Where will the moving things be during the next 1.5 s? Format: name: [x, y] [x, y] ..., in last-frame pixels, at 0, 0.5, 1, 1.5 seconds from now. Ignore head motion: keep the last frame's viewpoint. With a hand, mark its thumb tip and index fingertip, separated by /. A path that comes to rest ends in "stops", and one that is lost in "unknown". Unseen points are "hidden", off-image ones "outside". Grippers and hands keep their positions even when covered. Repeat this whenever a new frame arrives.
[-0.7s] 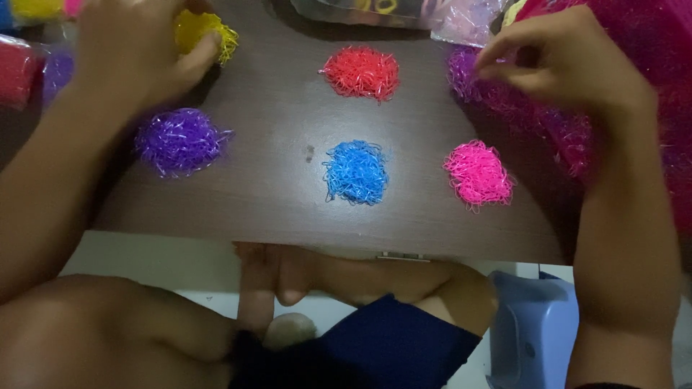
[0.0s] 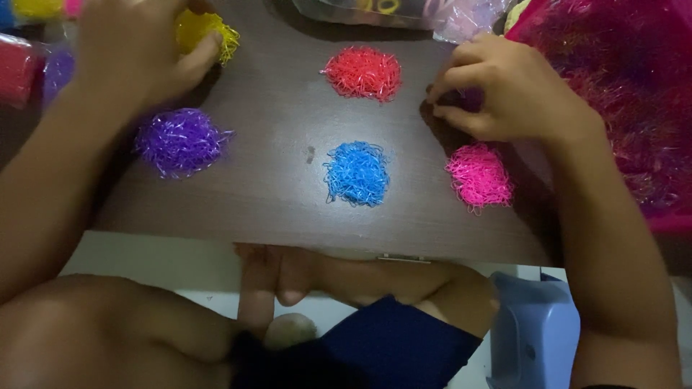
magenta-purple pile of rubber bands: [471, 86] [470, 86] [481, 73] [482, 72]
right hand: [448, 109]/[439, 97] [454, 106]/[439, 93] [496, 58]/[461, 42] [483, 96]/[480, 74]

